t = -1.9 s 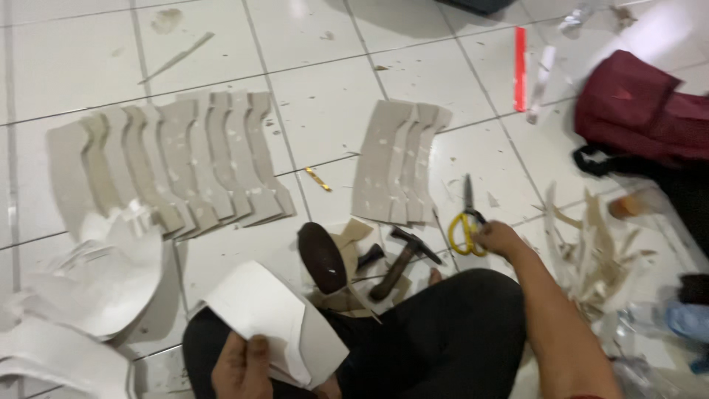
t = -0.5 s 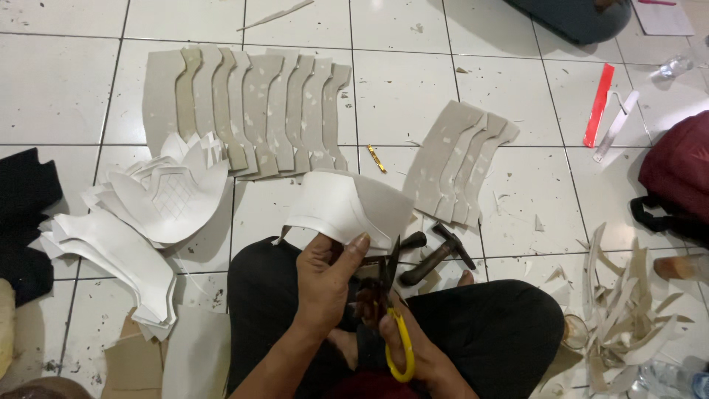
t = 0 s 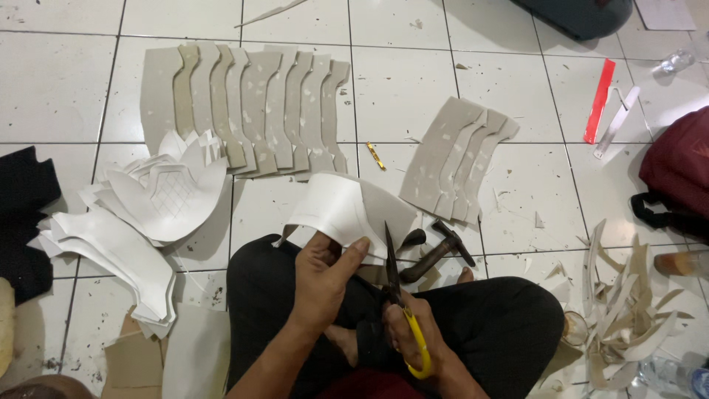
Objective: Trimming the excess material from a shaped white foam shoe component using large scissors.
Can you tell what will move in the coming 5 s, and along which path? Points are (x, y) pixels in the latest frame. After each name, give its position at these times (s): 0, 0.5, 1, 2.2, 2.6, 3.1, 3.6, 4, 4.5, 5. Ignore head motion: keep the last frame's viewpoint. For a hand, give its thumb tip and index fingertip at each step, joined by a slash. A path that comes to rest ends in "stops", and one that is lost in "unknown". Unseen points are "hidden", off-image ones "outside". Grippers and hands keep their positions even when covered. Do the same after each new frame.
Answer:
yellow-handled scissors: (399, 299) (399, 301) (403, 310) (399, 301) (401, 306) (397, 308) (404, 303) (390, 314) (401, 304) (399, 306)
white foam shoe piece: (341, 211) (345, 219) (337, 213) (344, 231) (350, 221) (351, 232) (359, 237) (347, 240) (359, 254) (352, 249)
left hand: (366, 245)/(363, 222) (371, 259)/(367, 233) (368, 252)/(361, 226) (350, 276)/(355, 235) (360, 269)/(360, 234) (349, 253)/(352, 227) (362, 277)/(366, 239) (351, 250)/(348, 218) (366, 263)/(366, 227) (360, 253)/(355, 220)
right hand: (387, 305)/(387, 323) (386, 309)/(369, 280) (382, 312)/(365, 297) (387, 312)/(388, 316) (390, 317)/(368, 294) (389, 317)/(365, 279) (398, 303)/(384, 320) (383, 324)/(354, 287) (392, 304)/(366, 293) (393, 318)/(363, 284)

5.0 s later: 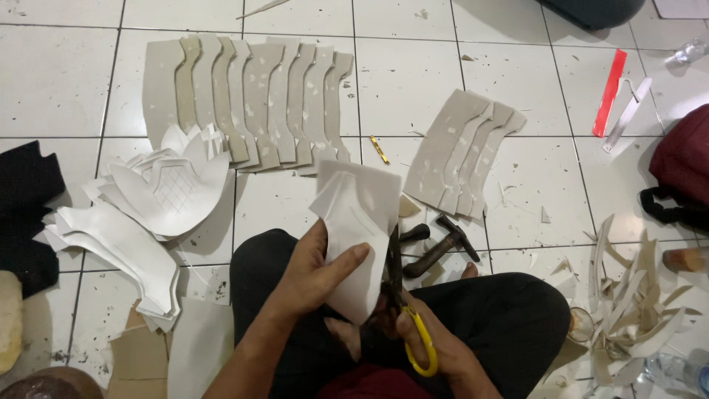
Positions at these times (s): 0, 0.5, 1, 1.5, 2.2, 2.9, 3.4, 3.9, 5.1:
yellow-handled scissors: (402, 301) (404, 300) (408, 311) (413, 346) (416, 292) (444, 270) (484, 248) (493, 238) (511, 225)
white foam shoe piece: (354, 244) (356, 261) (366, 289) (389, 292) (353, 295) (368, 298) (409, 299) (117, 237) (119, 251)
left hand: (363, 248)/(358, 215) (368, 265)/(370, 228) (376, 251)/(373, 231) (391, 250)/(384, 231) (374, 266)/(386, 246) (386, 269)/(384, 259) (367, 334)/(378, 312) (105, 253)/(85, 252) (299, 269)/(270, 237)
right hand: (396, 314)/(366, 279) (400, 311)/(391, 317) (386, 312)/(374, 306) (400, 279)/(364, 275) (411, 301)/(384, 286) (455, 278)/(417, 289) (445, 262)/(450, 259) (456, 238)/(451, 257) (505, 225)/(510, 234)

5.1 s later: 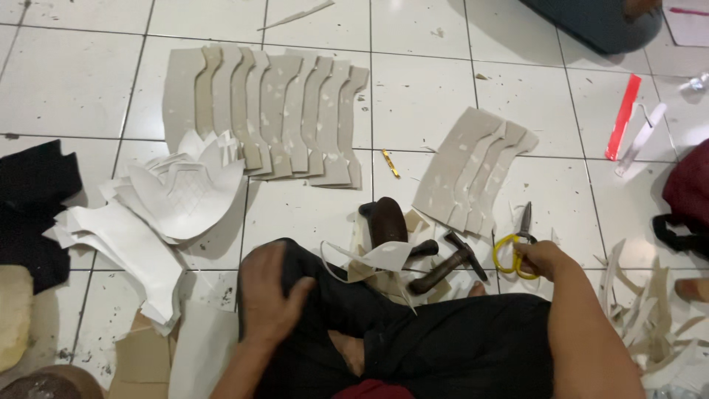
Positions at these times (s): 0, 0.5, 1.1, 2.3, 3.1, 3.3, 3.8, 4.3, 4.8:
beige foam offcut with thin strip: (384, 256) (397, 270) (393, 285) (565, 258) (520, 277) (515, 278) (518, 292) (535, 303) (549, 288)
left hand: (308, 279)/(281, 245) (383, 287)/(397, 272) (398, 299)/(381, 266) (456, 299)/(449, 305) (408, 343)/(405, 323) (406, 336)/(401, 332) (401, 347)/(408, 324) (418, 353)/(409, 328) (443, 341)/(424, 315)
right hand: (514, 244)/(519, 254) (515, 229)/(515, 231) (398, 214)/(404, 230) (579, 250)/(581, 248) (539, 259)/(541, 255) (534, 269)/(536, 266) (527, 314)/(533, 302) (528, 331)/(536, 316) (541, 314)/(543, 306)

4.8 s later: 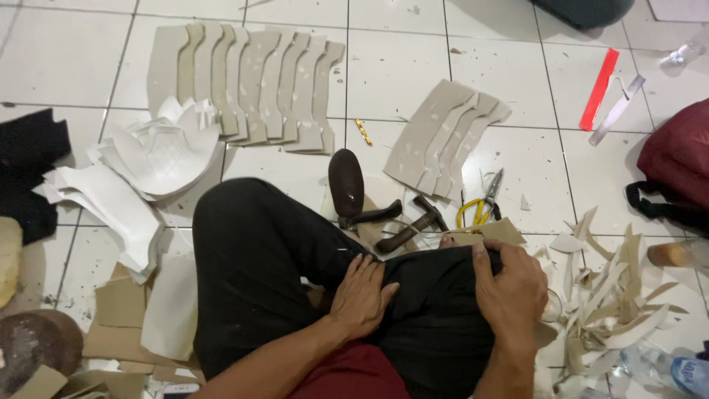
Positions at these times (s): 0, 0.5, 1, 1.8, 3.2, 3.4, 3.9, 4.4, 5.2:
beige foam offcut with thin strip: (498, 233) (494, 231) (468, 234) (490, 209) stops
white shoe piece with beige foam backing: (424, 133) (424, 133) (424, 133) (424, 133) (426, 122) (427, 120) (456, 96) (430, 134) (167, 156)
left hand: (396, 285)/(384, 265) (392, 275)/(384, 264) (387, 278)/(383, 261) (380, 260)/(380, 254) (385, 253)/(385, 251) (386, 256)/(385, 249) (383, 256)/(380, 253) (364, 255)/(370, 259) (108, 173)/(210, 161)
right hand: (480, 248)/(486, 244) (466, 233)/(471, 234) (435, 219)/(457, 232) (427, 159)/(441, 170) (422, 146)/(423, 145) (422, 131)/(422, 138) (469, 78)/(472, 83) (446, 121)/(455, 115) (367, 194)/(367, 208)

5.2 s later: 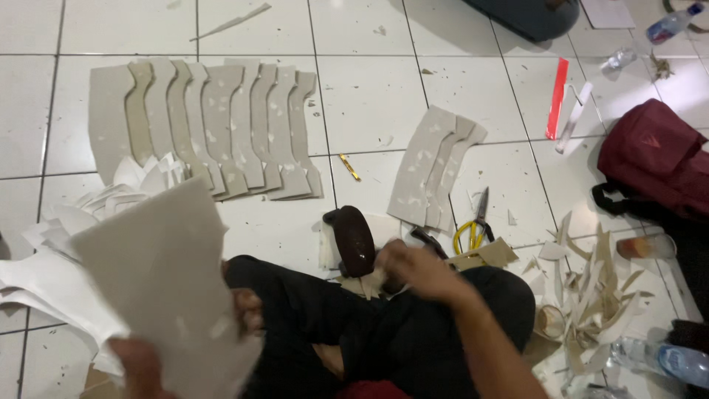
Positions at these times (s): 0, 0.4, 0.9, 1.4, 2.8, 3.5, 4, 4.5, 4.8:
white shoe piece with beige foam backing: (172, 288) (323, 300) (329, 283) (322, 283) (309, 283) (309, 283) (308, 283) (310, 284) (323, 271)
cobbler's hammer: (427, 246) (405, 268) (423, 237) (457, 220) (391, 238) (388, 241) (388, 251) (389, 247) (388, 238)
left hand: (111, 350)/(216, 269) (302, 297)/(300, 267) (352, 253)/(349, 246) (354, 240)/(348, 237) (353, 240)/(351, 244) (356, 239)/(353, 235) (352, 245)/(350, 250) (351, 248)/(351, 249) (360, 231)/(360, 231)
right hand: (381, 257)/(380, 268) (407, 248)/(419, 248) (418, 238)/(440, 229) (444, 224)/(457, 214) (380, 245)/(388, 216) (379, 250)/(386, 217) (393, 253)/(387, 224) (382, 247)/(396, 228) (377, 246)/(384, 244)

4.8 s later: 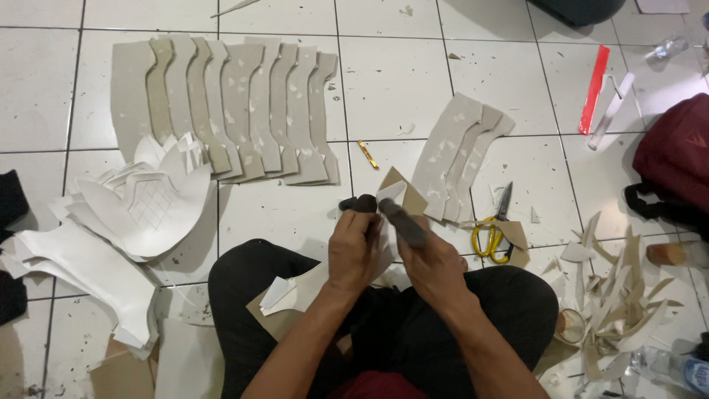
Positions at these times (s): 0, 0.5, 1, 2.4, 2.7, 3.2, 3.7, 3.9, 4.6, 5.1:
white shoe piece with beige foam backing: (338, 260) (341, 259) (341, 260) (357, 257) (357, 257) (359, 255) (359, 256) (359, 256) (360, 256) (368, 249)
cobbler's hammer: (407, 231) (402, 236) (405, 230) (405, 230) (404, 229) (412, 226) (408, 234) (398, 233) (403, 233) (411, 217)
left hand: (377, 222)/(378, 222) (377, 227)/(370, 228) (369, 238)/(367, 234) (369, 215)/(367, 219) (369, 216)/(366, 215) (366, 227)/(371, 224) (372, 230)/(367, 230) (368, 236)/(363, 232) (371, 231)/(363, 239) (364, 232)/(366, 225)
right hand: (395, 239)/(403, 237) (399, 236)/(410, 236) (396, 237)/(406, 237) (398, 243)/(402, 242) (399, 246)/(401, 237) (405, 238)/(395, 222) (399, 243)/(406, 246) (391, 243)/(399, 245) (388, 248)/(400, 243) (402, 230)/(397, 218)

